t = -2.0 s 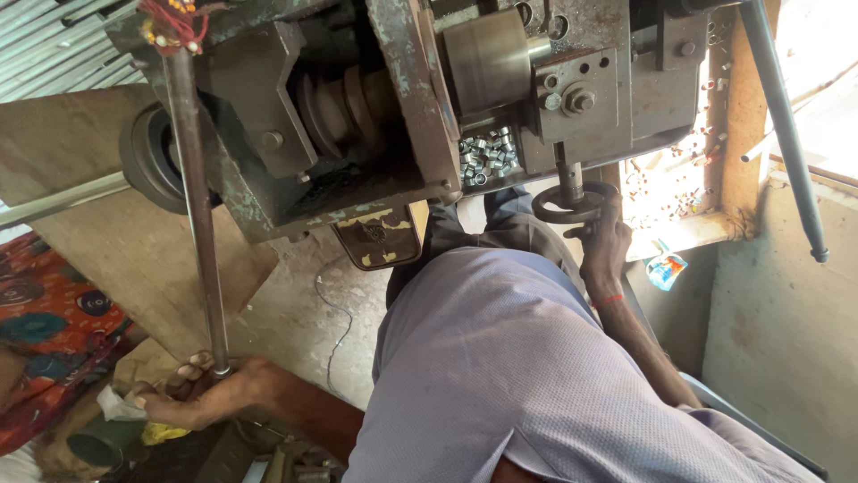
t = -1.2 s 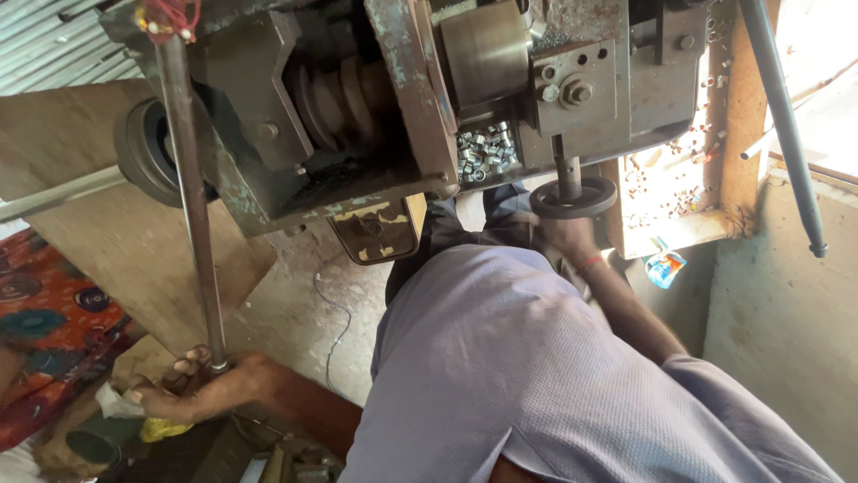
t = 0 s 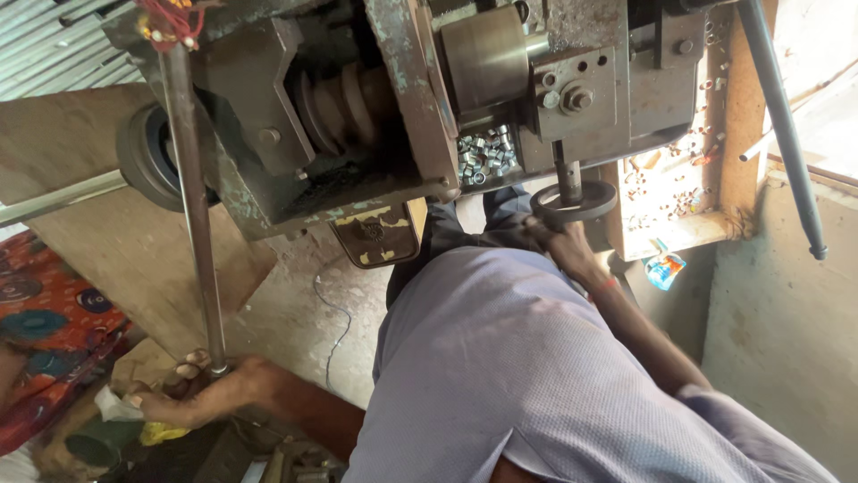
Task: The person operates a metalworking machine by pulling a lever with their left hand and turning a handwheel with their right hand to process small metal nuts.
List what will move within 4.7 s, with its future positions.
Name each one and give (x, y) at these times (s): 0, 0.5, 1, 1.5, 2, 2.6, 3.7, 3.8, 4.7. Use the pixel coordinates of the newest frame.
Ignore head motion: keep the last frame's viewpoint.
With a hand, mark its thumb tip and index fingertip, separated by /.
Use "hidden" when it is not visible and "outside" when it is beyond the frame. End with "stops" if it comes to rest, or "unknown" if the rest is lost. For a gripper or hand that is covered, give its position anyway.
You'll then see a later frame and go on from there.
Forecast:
left hand: (137, 402)/(132, 372) (139, 406)/(129, 379) (139, 405)/(140, 375) (149, 417)/(130, 380) (198, 364)/(148, 399) (150, 402)/(140, 369) (184, 374)/(139, 386) (189, 365)/(143, 388) (140, 392)/(149, 374)
right hand: (531, 213)/(533, 206) (624, 196)/(579, 221) (609, 194)/(575, 224) (564, 221)/(553, 225) (527, 215)/(537, 216) (592, 202)/(568, 208) (529, 191)/(540, 199) (564, 193)/(569, 193) (573, 198)/(572, 189)

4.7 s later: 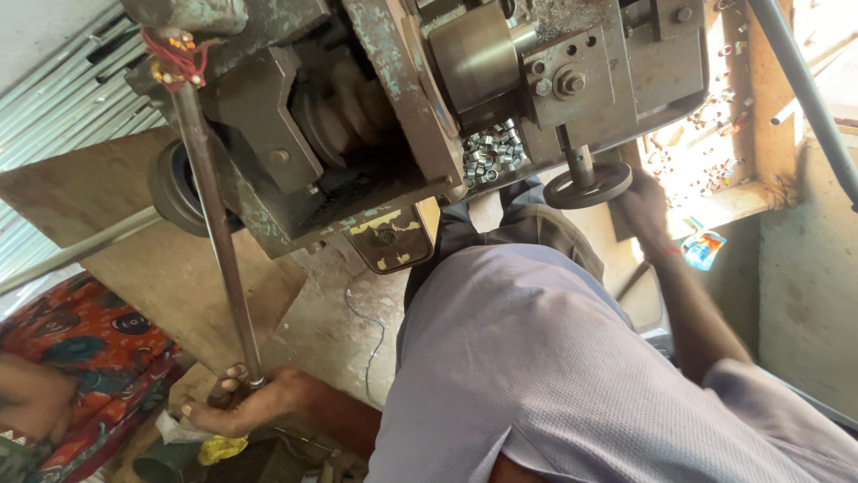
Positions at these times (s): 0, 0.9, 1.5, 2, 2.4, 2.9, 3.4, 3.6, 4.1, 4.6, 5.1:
left hand: (191, 410)/(198, 393) (189, 415)/(180, 387) (232, 375)/(196, 401) (191, 414)/(189, 392) (185, 409)/(213, 391) (190, 412)/(194, 392) (193, 413)/(199, 388) (189, 412)/(201, 390) (240, 384)/(205, 402) (189, 412)/(188, 389) (189, 416)/(195, 387)
right hand: (590, 184)/(588, 175) (658, 168)/(615, 208) (591, 181)/(587, 202) (549, 192)/(558, 185) (563, 189)/(566, 179) (643, 172)/(600, 201) (634, 173)/(600, 208) (539, 192)/(554, 201) (560, 195)/(560, 181) (592, 188)/(580, 176) (633, 179)/(595, 200)

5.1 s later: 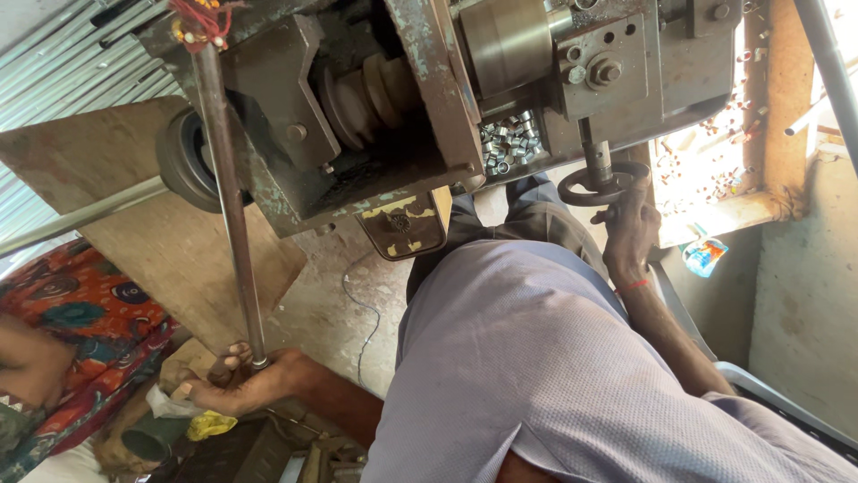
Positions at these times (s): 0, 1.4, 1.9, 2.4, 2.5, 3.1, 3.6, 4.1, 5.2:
left hand: (186, 392)/(192, 364) (204, 405)/(185, 372) (191, 395)/(189, 369) (196, 398)/(196, 368) (197, 398)/(188, 368) (195, 395)/(187, 367) (223, 382)/(187, 379) (209, 394)/(211, 368) (192, 400)/(179, 371)
right hand: (648, 180)/(607, 200) (582, 212)/(575, 214) (562, 201)/(562, 190) (598, 189)/(580, 211) (646, 181)/(605, 204) (675, 166)/(627, 200) (569, 182)/(578, 185) (576, 183)/(573, 172) (665, 180)/(610, 196)

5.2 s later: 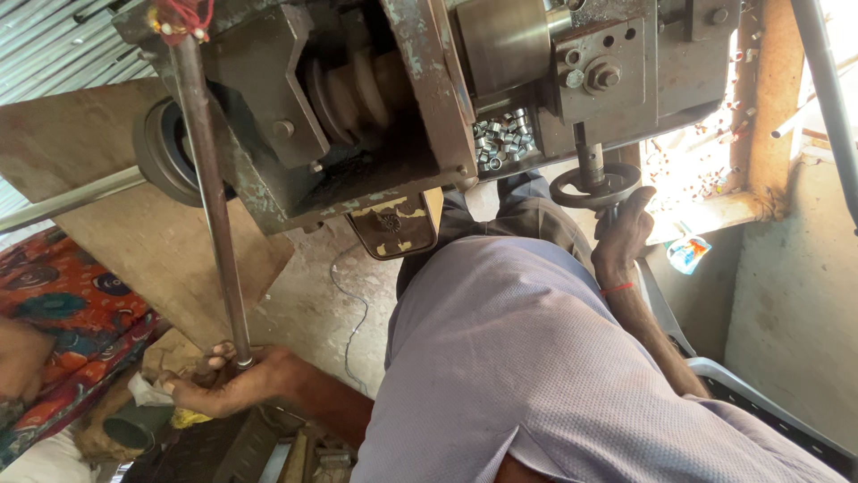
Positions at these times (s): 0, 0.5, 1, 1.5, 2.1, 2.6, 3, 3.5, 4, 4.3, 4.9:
left hand: (174, 396)/(161, 365) (203, 367)/(165, 378) (228, 342)/(182, 377) (201, 399)/(179, 374) (169, 384)/(168, 361) (169, 386)/(169, 364) (176, 385)/(167, 364) (175, 391)/(165, 361) (173, 394)/(169, 363) (174, 390)/(165, 363) (173, 386)/(170, 363)
right hand: (656, 182)/(600, 196) (685, 168)/(629, 209) (591, 170)/(594, 175) (569, 184)/(572, 170) (559, 197)/(552, 197) (657, 181)/(605, 205) (660, 174)/(614, 205) (603, 187)/(593, 188) (552, 192)/(558, 192) (605, 179)/(600, 171) (663, 177)/(614, 206)

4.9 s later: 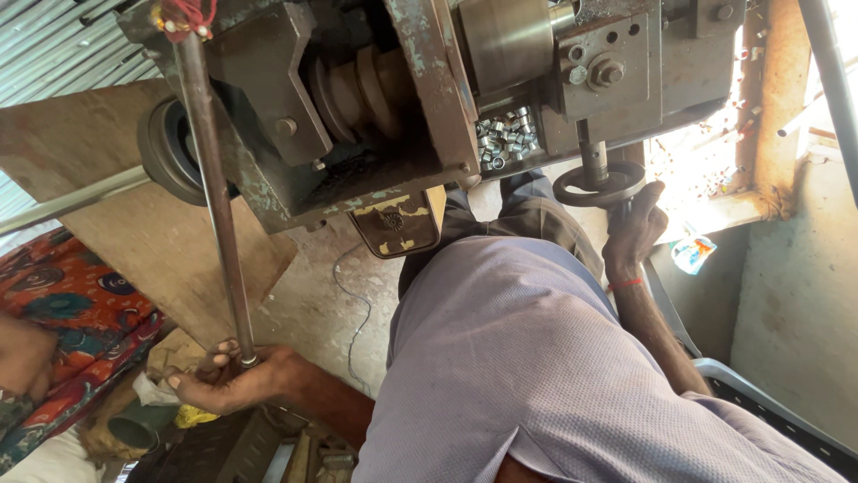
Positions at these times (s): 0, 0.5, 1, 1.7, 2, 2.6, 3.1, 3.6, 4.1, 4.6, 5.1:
left hand: (178, 385)/(175, 362) (181, 387)/(173, 359) (206, 385)/(169, 374) (175, 387)/(163, 361) (182, 396)/(167, 365) (180, 390)/(174, 361) (201, 384)/(168, 372) (176, 386)/(189, 361) (184, 388)/(176, 354) (176, 391)/(167, 364) (176, 390)/(168, 360)
right hand: (668, 176)/(618, 205) (649, 177)/(612, 205) (592, 207)/(580, 205) (606, 181)/(592, 175) (564, 198)/(558, 206) (662, 181)/(608, 201) (659, 178)/(609, 201) (585, 172)/(576, 181) (558, 196)/(560, 186) (570, 194)/(575, 172) (622, 181)/(590, 208)

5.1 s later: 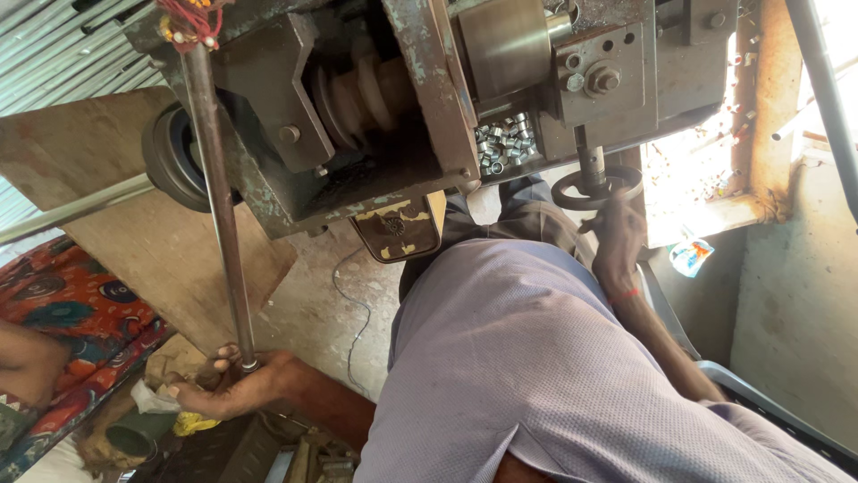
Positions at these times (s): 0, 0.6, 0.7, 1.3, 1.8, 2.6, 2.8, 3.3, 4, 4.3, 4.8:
left hand: (177, 396)/(169, 367) (176, 393)/(168, 368) (179, 393)/(171, 368) (177, 399)/(170, 368) (169, 401)/(161, 369) (175, 400)/(171, 367) (176, 400)/(171, 369) (178, 401)/(168, 369) (211, 374)/(172, 388) (172, 397)/(159, 369) (172, 397)/(164, 371)
right hand: (620, 185)/(588, 212) (668, 171)/(623, 204) (655, 173)/(615, 204) (569, 218)/(556, 227) (554, 204)/(558, 200) (653, 179)/(603, 200) (657, 176)/(610, 200) (549, 184)/(561, 192) (559, 195)/(560, 188) (602, 184)/(596, 165) (645, 180)/(602, 205)

